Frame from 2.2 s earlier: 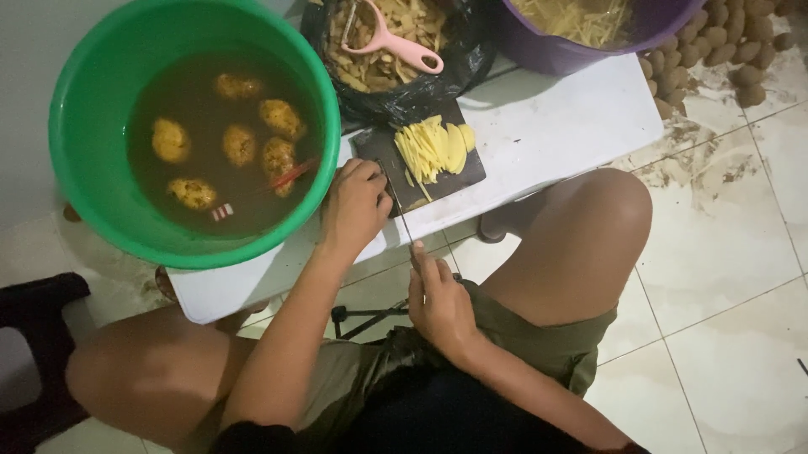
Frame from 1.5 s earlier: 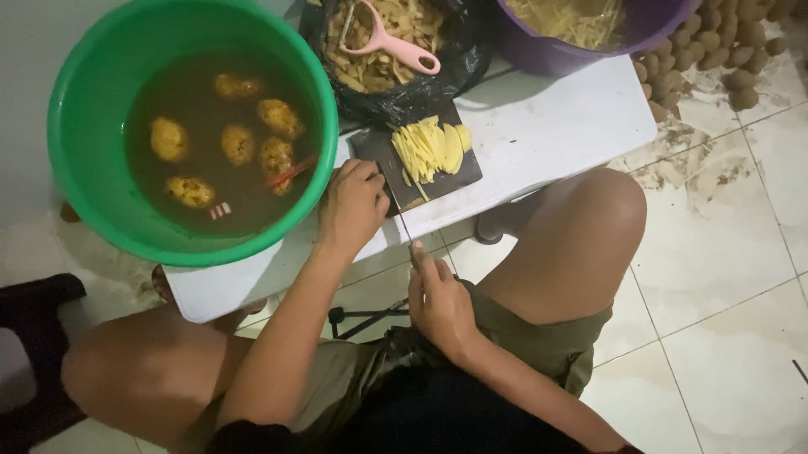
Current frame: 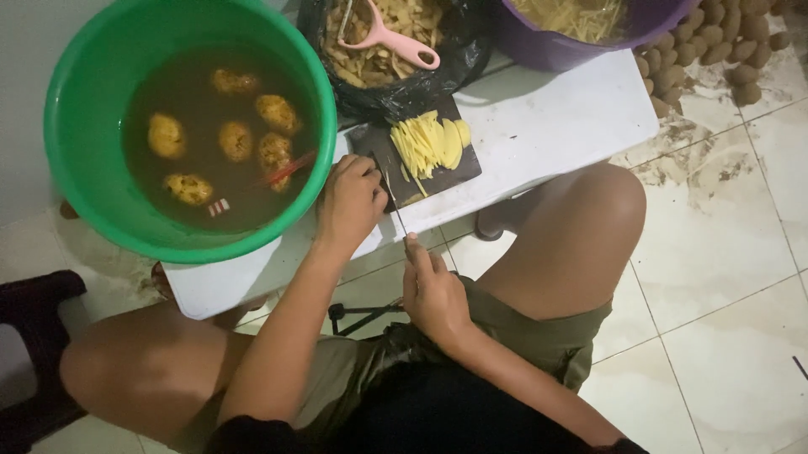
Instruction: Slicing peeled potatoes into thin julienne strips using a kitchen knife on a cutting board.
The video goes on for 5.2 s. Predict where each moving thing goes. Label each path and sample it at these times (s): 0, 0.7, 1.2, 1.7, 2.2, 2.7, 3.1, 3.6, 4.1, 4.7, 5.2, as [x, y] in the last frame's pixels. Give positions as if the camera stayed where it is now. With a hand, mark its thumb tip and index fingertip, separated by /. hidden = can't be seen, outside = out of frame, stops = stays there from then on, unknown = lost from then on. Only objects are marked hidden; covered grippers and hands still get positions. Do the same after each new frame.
kitchen knife with dark handle: [401, 222] [405, 222] [400, 223] [399, 222] [405, 222] [399, 224] [398, 222] [411, 223] [420, 231] [411, 232] [411, 232]
thin potato slice: hidden hidden hidden hidden hidden hidden hidden [377, 188] [384, 208] hidden hidden
left hand: [379, 186]/[381, 177] [377, 187]/[379, 182] [375, 186]/[378, 178] [377, 185]/[378, 177] [376, 187]/[377, 185] [375, 187]/[377, 179] [379, 185]/[377, 179] [376, 188]/[378, 186] [384, 202]/[388, 200] [381, 204]/[382, 196] [383, 204]/[381, 196]
right hand: [412, 270]/[410, 239] [413, 270]/[412, 245] [410, 270]/[409, 244] [412, 271]/[410, 244] [414, 269]/[412, 246] [409, 270]/[409, 244] [408, 268]/[407, 239] [424, 275]/[423, 248] [436, 285]/[435, 259] [432, 282]/[428, 261] [430, 278]/[425, 259]

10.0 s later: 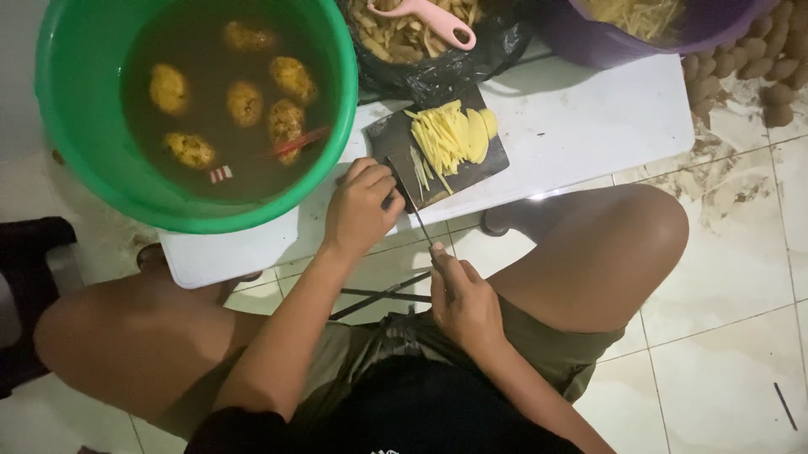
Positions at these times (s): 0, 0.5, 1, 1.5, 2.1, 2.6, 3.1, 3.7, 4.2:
kitchen knife with dark handle: [422, 224] [423, 225] [431, 219] [449, 218] stops
left hand: [393, 187]/[393, 186] [394, 187]/[394, 184] [391, 184]/[394, 181] [395, 183]/[401, 164] [388, 190]/[403, 178] [431, 213]/[424, 178] [442, 223]/[429, 195] [411, 181]/[409, 149] [429, 192]/[414, 167]
right hand: [438, 277]/[434, 259] [440, 277]/[436, 260] [446, 274]/[443, 254] [458, 271]/[462, 248] [463, 265]/[456, 242] [462, 265]/[454, 240] [460, 263]/[451, 239] [463, 265]/[462, 236] [458, 262]/[455, 239]

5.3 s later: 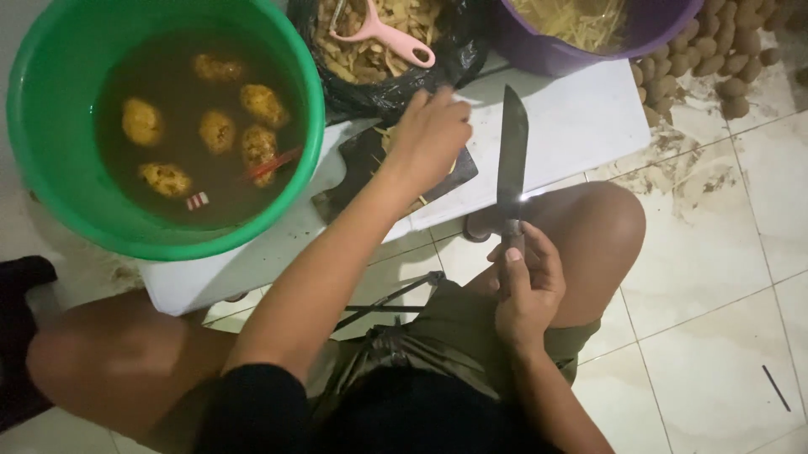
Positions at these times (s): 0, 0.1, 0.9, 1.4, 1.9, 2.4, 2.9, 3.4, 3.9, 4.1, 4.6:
kitchen knife with dark handle: [510, 195] [510, 197] [490, 202] [399, 228] [418, 217] [399, 223] stops
thin potato slice: hidden hidden [438, 138] [348, 188] [360, 187] [363, 195] [370, 193] stops
left hand: [453, 137]/[460, 141] [457, 131]/[462, 136] [437, 137]/[445, 126] [350, 200]/[341, 176] [356, 191]/[351, 172] [361, 189]/[363, 185] [368, 197]/[374, 193] [359, 201]/[373, 193] stops
right hand: [513, 251]/[524, 222] [513, 253]/[523, 223] [503, 254]/[506, 224] [425, 271]/[424, 241] [435, 262]/[437, 233] [415, 280]/[420, 241] [414, 275]/[416, 245] [410, 280]/[411, 253] [412, 279]/[407, 251] [411, 280]/[406, 250] [408, 272]/[405, 247]

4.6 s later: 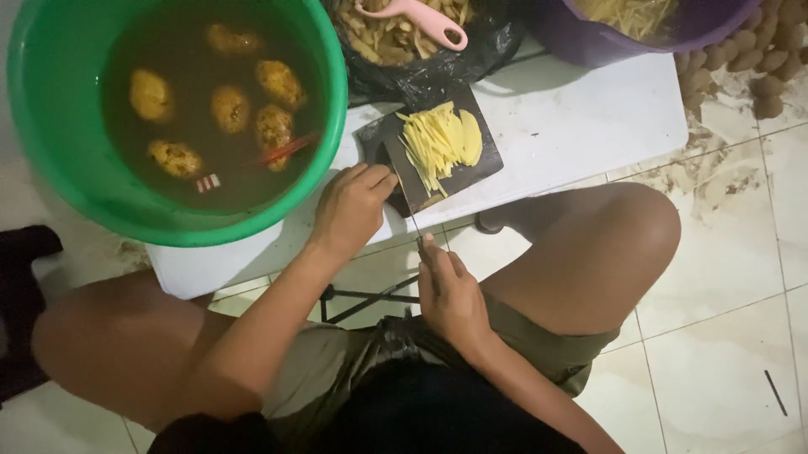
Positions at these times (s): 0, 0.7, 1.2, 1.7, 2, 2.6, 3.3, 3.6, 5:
right hand: [426, 269]/[423, 243] [429, 280]/[430, 253] [428, 278]/[427, 247] [432, 281]/[435, 261] [431, 280]/[433, 260] [424, 280]/[426, 248] [432, 279]/[435, 258] [430, 280]/[434, 255] [421, 277]/[423, 251]

